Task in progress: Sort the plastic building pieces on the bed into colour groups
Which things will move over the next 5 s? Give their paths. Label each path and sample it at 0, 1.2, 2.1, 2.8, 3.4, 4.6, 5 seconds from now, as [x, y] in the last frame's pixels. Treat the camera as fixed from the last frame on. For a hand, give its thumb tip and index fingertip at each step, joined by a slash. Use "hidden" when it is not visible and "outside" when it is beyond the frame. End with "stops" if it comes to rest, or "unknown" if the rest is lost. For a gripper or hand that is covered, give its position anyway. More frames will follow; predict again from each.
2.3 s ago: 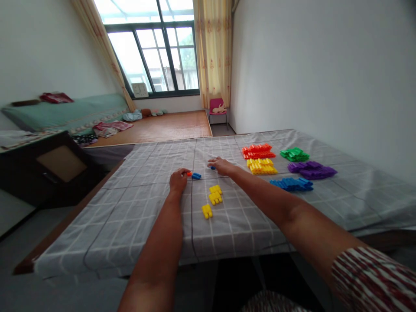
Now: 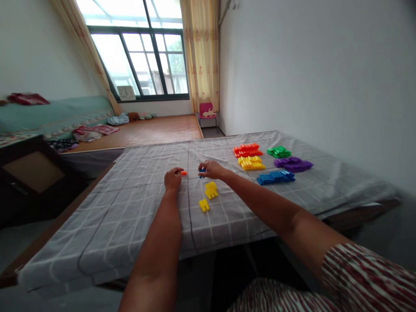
small blue building piece: [202, 172] [271, 175] hidden hidden hidden hidden hidden
yellow building piece: [211, 186] [211, 186] [211, 186] [216, 184] [217, 175] hidden hidden
yellow building piece: [211, 193] [211, 193] [211, 193] [211, 187] [210, 173] [203, 171] [212, 173]
left hand: [179, 173]/[183, 170] [180, 174]/[183, 172] [181, 175]/[185, 172] [181, 175]/[185, 173] [207, 171]/[208, 169] [203, 174]/[201, 168] [201, 171]/[201, 170]
right hand: [205, 179]/[207, 174] [268, 171]/[273, 171] [252, 186]/[247, 181] [221, 187]/[211, 185] [219, 181]/[214, 172] [220, 171]/[214, 165] [214, 176]/[209, 169]

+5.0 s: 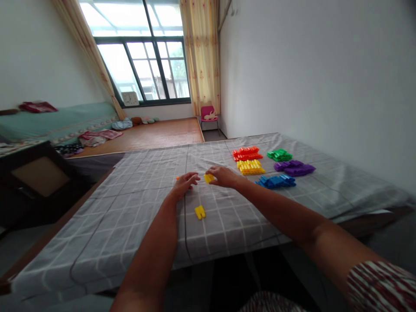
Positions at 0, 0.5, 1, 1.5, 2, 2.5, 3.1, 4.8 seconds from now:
yellow building piece: [209, 179] [252, 161] hidden hidden hidden hidden hidden hidden
yellow building piece: [200, 212] [200, 212] [200, 212] [200, 212] [200, 212] [200, 212] [241, 154] hidden
small orange building piece: [178, 179] [178, 179] [191, 177] [214, 168] [250, 150] hidden hidden hidden
group of blue pieces: [277, 182] [277, 182] [277, 182] [277, 182] [277, 182] [277, 182] [277, 182] [292, 175]
left hand: [197, 176]/[198, 175] [165, 173]/[165, 168] [191, 181]/[192, 176] [200, 181]/[198, 173] [190, 174]/[190, 172] [187, 175]/[187, 173] [189, 175]/[188, 174] [272, 192]/[266, 170]
right hand: [212, 182]/[207, 174] [254, 162]/[250, 159] [212, 175]/[209, 172] [217, 169]/[217, 167] [247, 153]/[247, 149] [209, 198]/[199, 200] [240, 158]/[238, 153] [299, 176]/[287, 159]

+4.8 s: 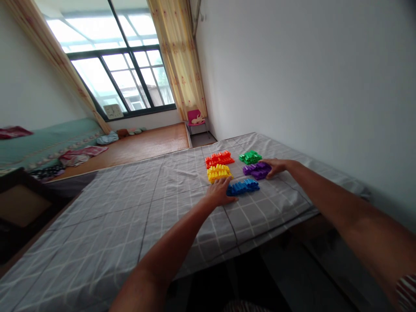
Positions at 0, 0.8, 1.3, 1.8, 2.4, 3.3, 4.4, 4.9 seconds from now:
group of purple pieces: [257, 171] [195, 178] [166, 182] [170, 182] [167, 179] hidden hidden hidden
group of blue pieces: [243, 186] [196, 189] [163, 191] [166, 192] [148, 194] hidden hidden hidden
group of yellow pieces: [219, 173] [182, 176] [160, 174] [162, 171] [162, 171] hidden hidden hidden
group of orange pieces: [219, 159] [219, 159] [219, 159] [219, 159] [219, 160] [168, 181] [167, 182] hidden
group of green pieces: [250, 157] [250, 157] [250, 157] [250, 157] [250, 157] [250, 157] [239, 161] [176, 181]
pile of mixed-colour pieces: hidden hidden hidden hidden hidden [163, 186] [157, 184] [152, 186]
left hand: [237, 201]/[232, 177] [191, 189]/[189, 179] [156, 189]/[156, 187] [160, 182]/[161, 177] [212, 176]/[210, 158] [152, 190]/[155, 180] [214, 194]/[218, 189] [173, 192]/[175, 184]
right hand: [268, 179]/[259, 162] [204, 185]/[201, 174] [164, 187]/[162, 179] [216, 159]/[216, 153] [230, 165]/[222, 152] [163, 186]/[156, 175] [246, 169]/[238, 157] [187, 188]/[179, 176]

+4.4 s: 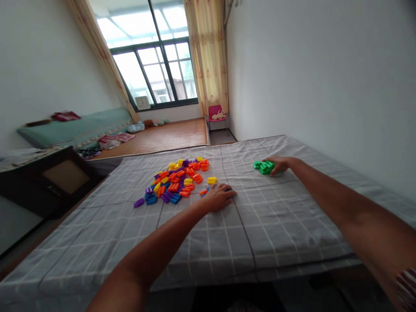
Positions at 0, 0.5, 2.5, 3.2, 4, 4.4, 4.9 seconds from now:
group of green pieces: [264, 167] [191, 180] [188, 188] stops
pile of mixed-colour pieces: [174, 180] [169, 181] [180, 188] [183, 190] [178, 185] stops
left hand: [232, 201]/[237, 195] [189, 190]/[192, 181] [163, 166]/[165, 170] [180, 163]/[185, 166] [148, 181]/[144, 177] [147, 180]/[143, 176] [142, 187]/[142, 183]
right hand: [271, 177]/[262, 162] [202, 187]/[196, 173] [214, 171]/[210, 172] [214, 171]/[211, 174] [217, 165]/[220, 159] [214, 162]/[217, 157] [229, 169]/[230, 164]

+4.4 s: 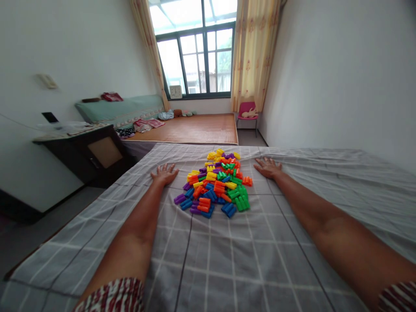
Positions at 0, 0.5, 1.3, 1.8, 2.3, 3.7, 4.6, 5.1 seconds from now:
left hand: [178, 169]/[174, 164] [173, 176]/[173, 171] [215, 169]/[213, 172] [237, 157]/[235, 154] [230, 175]/[231, 175] [237, 189]/[236, 189] [207, 179]/[211, 176] [236, 190]/[240, 183]
right hand: [254, 164]/[257, 159] [277, 177]/[275, 170] [250, 184]/[242, 190] [265, 173]/[257, 178] [266, 173]/[259, 177] [259, 181]/[254, 179] [252, 178]/[246, 172] [241, 191]/[241, 184]

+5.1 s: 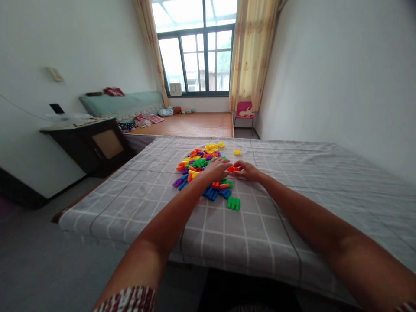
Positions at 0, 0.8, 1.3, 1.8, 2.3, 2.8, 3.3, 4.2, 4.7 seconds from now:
small blue building piece: hidden [227, 195] [231, 185] [259, 167] [269, 149] [267, 151] hidden hidden hidden
small blue building piece: hidden hidden hidden hidden hidden hidden hidden [247, 156] [260, 150]
left hand: [228, 172]/[232, 167] [221, 164]/[222, 158] [210, 157]/[214, 155] [185, 154]/[186, 149] [180, 164]/[181, 162] stops
right hand: [233, 174]/[233, 169] [232, 171]/[230, 167] [234, 189]/[229, 181] [259, 167]/[259, 163] [268, 152]/[267, 148] [267, 152]/[267, 149] [254, 143]/[252, 140] [247, 156]/[246, 153] [255, 151]/[257, 148]

